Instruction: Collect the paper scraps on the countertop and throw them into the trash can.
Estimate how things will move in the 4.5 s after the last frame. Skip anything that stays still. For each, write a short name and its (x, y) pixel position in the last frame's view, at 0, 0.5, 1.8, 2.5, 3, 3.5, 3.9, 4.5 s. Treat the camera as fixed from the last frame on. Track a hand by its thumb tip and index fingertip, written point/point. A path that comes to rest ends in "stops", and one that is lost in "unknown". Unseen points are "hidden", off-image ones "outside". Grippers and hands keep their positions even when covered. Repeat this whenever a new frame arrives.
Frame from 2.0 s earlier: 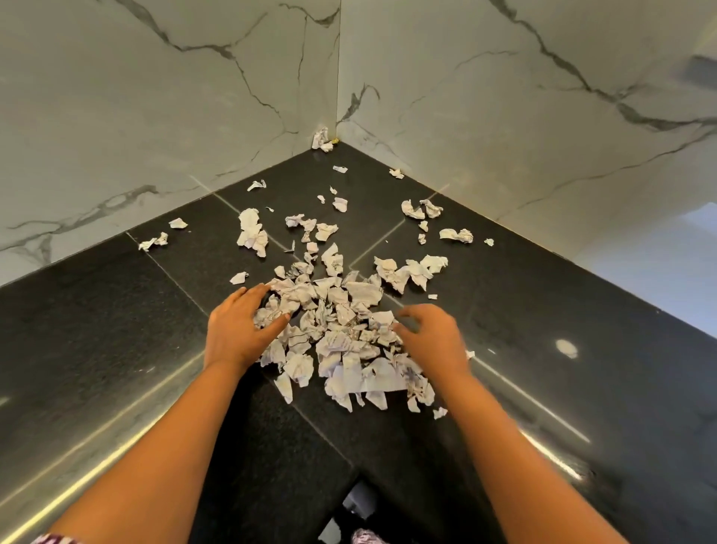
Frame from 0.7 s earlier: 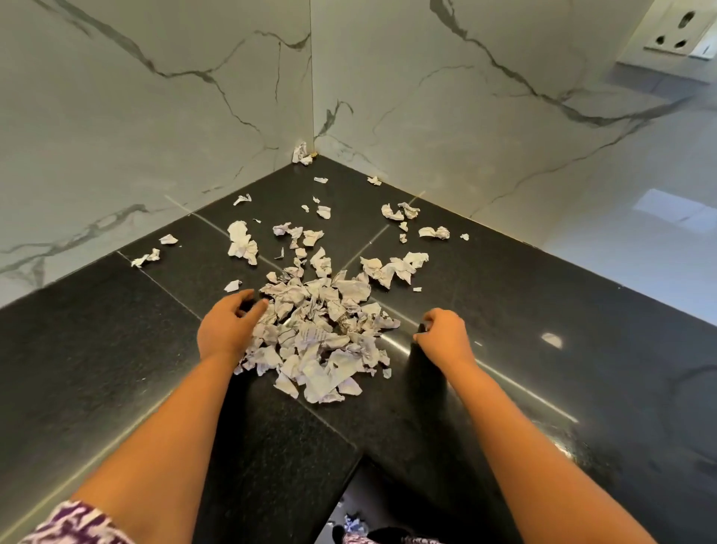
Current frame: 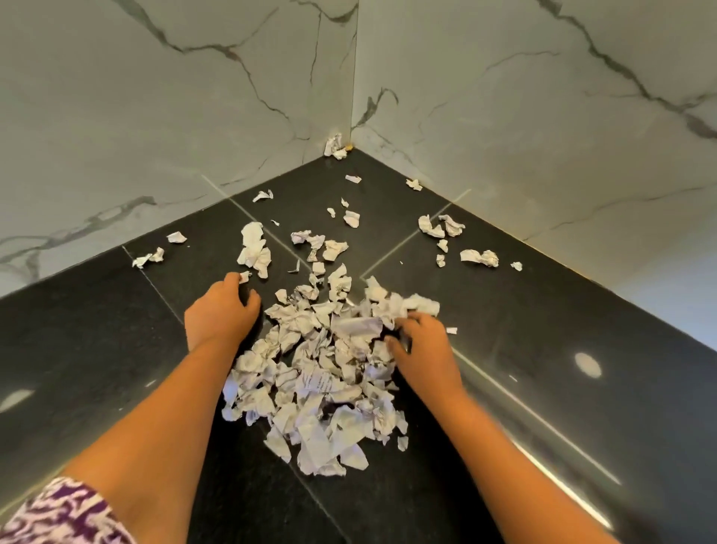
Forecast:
left hand: (252, 289)/(237, 282) (248, 268)/(222, 260) (262, 272)/(244, 250) (264, 272)/(245, 252) (244, 258)/(232, 243) (217, 246)/(182, 224) (282, 277)/(284, 262) (260, 255)/(252, 239)
right hand: (388, 333)/(393, 321) (376, 303)/(375, 293) (385, 248)/(386, 234) (431, 268)/(444, 258) (371, 291)/(367, 280) (367, 293)/(365, 287) (365, 294)/(364, 287) (361, 293)/(360, 293)

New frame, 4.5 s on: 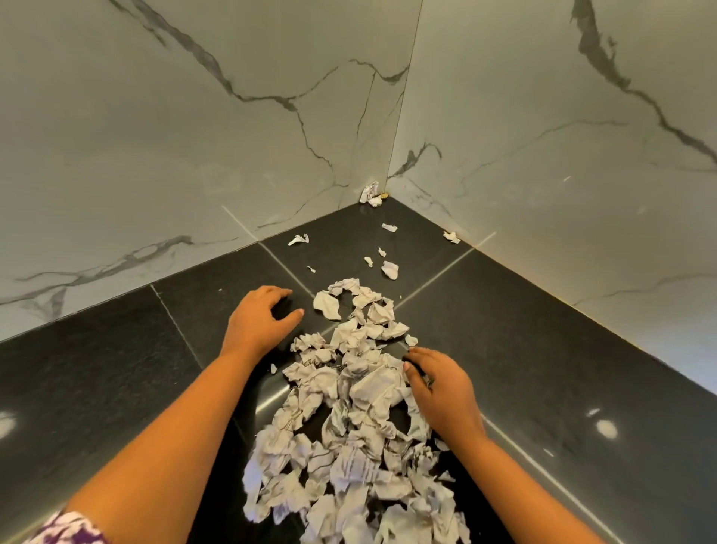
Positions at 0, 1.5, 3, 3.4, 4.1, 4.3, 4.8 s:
left hand: (297, 306)/(288, 287) (312, 278)/(291, 252) (308, 276)/(289, 253) (308, 277)/(289, 255) (309, 277)/(290, 258) (308, 277)/(288, 258) (310, 283)/(296, 233)
right hand: (408, 358)/(405, 356) (380, 219)/(387, 202) (339, 266)/(330, 254) (428, 244)/(432, 228) (371, 305)/(371, 311) (381, 303)/(374, 295) (387, 311)/(379, 308)

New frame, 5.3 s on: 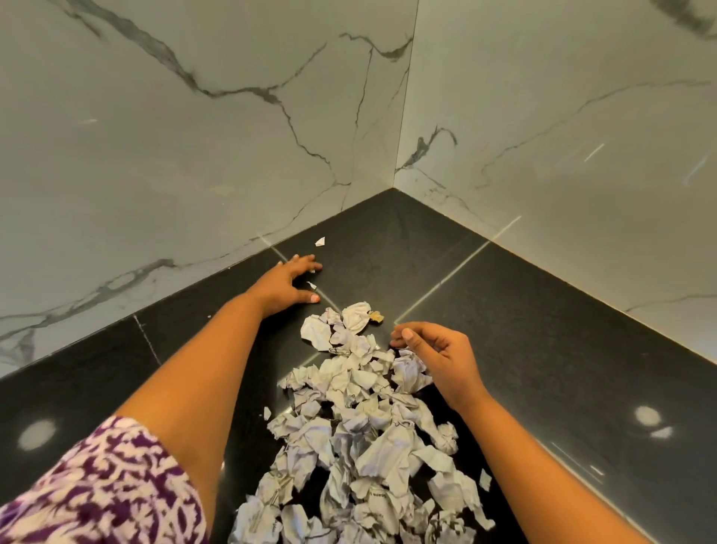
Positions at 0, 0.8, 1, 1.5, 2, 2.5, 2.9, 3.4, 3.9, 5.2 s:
bunch of white paper scraps: (361, 449) (368, 530) outside outside outside outside (375, 535) (374, 534) outside outside
left hand: (315, 299)/(320, 263) (319, 430)/(335, 407) (307, 461)/(327, 437) outside/(263, 475) outside/(284, 493) outside/(355, 502) outside/(358, 497) outside/(349, 522) outside/(326, 448) outside/(416, 534)
right hand: (405, 332)/(395, 333) (445, 431)/(431, 409) (461, 473)/(447, 442) outside/(492, 512) outside/(441, 483) outside/(383, 497) outside outside/(397, 511) outside/(467, 472) outside

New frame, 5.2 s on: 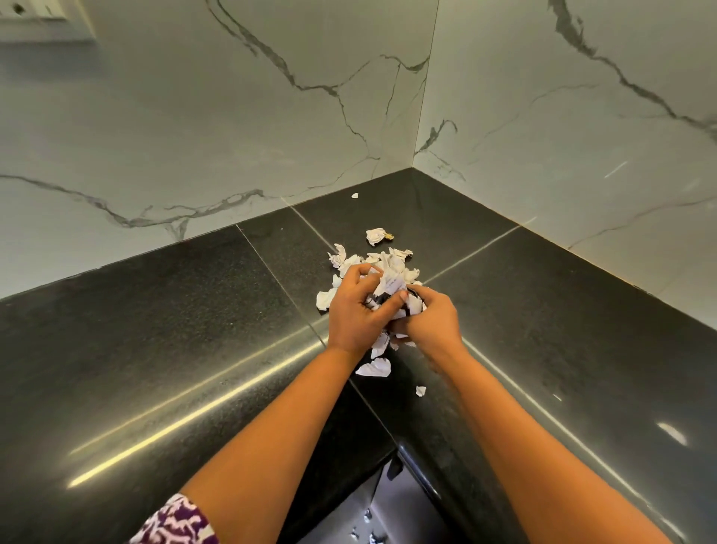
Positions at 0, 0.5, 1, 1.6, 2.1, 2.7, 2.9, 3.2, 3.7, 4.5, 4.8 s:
bunch of white paper scraps: (390, 303) (239, 422) hidden hidden outside outside outside outside stops
left hand: (404, 289)/(393, 285) (285, 369)/(292, 358) outside outside outside outside outside outside outside outside outside
right hand: (390, 330)/(385, 298) (279, 427)/(276, 375) outside outside outside outside outside outside outside outside outside

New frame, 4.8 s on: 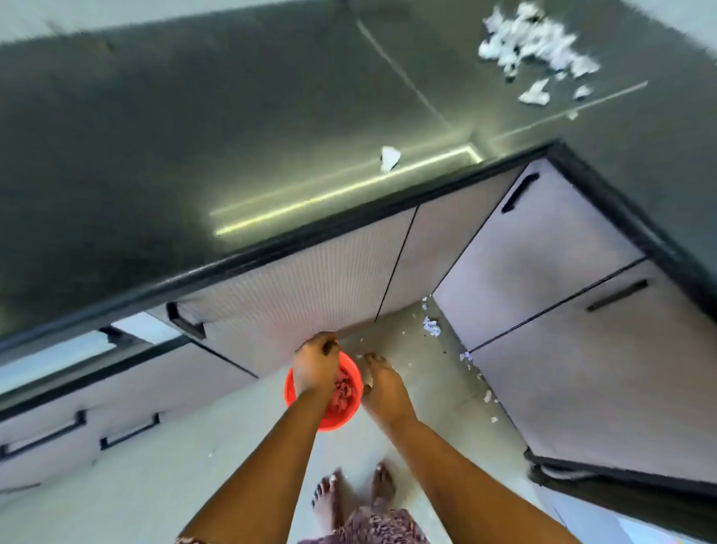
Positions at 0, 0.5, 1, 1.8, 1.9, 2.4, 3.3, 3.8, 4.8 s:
bunch of white paper scraps: (534, 43) (534, 43) (534, 43) (534, 43) (534, 43) (537, 41) (513, 64) (506, 75) (506, 80)
left hand: (332, 343)/(337, 336) (401, 208)/(408, 221) (495, 108)/(458, 87) (545, 108)/(535, 60) (544, 96)/(541, 54) (542, 53)/(499, 14) (518, 16)/outside (508, 14)/outside (500, 12)/outside
right hand: (365, 380)/(361, 357) (453, 262)/(465, 215) (589, 144)/(604, 104) (565, 103)/(558, 101) (554, 95)/(552, 87) (566, 74)/(578, 66) (566, 25)/(575, 20) outside (490, 0)/(479, 2)

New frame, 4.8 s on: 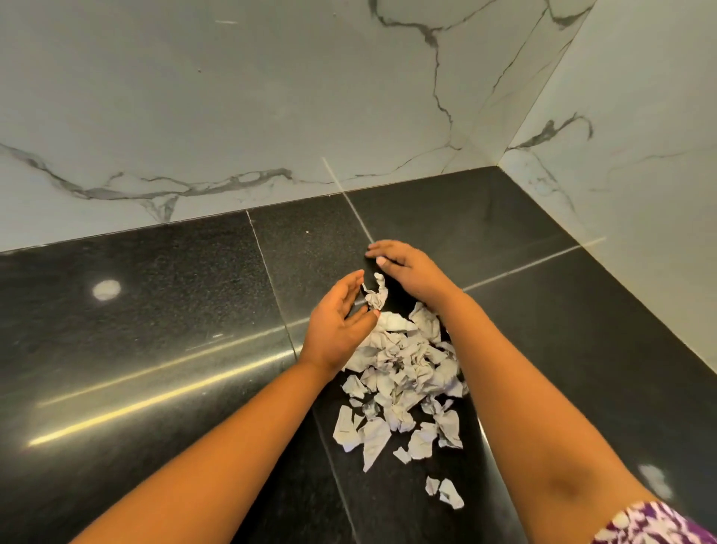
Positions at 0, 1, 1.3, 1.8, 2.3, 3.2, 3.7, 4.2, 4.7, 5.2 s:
bunch of white paper scraps: (401, 370) (406, 392) (405, 400) (394, 430) (403, 440) (400, 423) (414, 425) (408, 429) (407, 438) (399, 435)
left hand: (375, 314)/(364, 274) (409, 462)/(397, 346) (353, 520)/(400, 357) (391, 497)/(404, 364) (393, 513)/(410, 378) (396, 491)/(427, 368) (412, 452)/(407, 404) (402, 455)/(413, 393) (338, 510)/(393, 367) (370, 522)/(421, 368)
right hand: (379, 262)/(367, 256) (421, 453)/(467, 339) (437, 402)/(459, 308) (390, 502)/(386, 367) outside/(447, 386) (396, 498)/(389, 391) (432, 504)/(439, 401) (415, 540)/(450, 388) outside/(495, 438) (393, 530)/(436, 366)

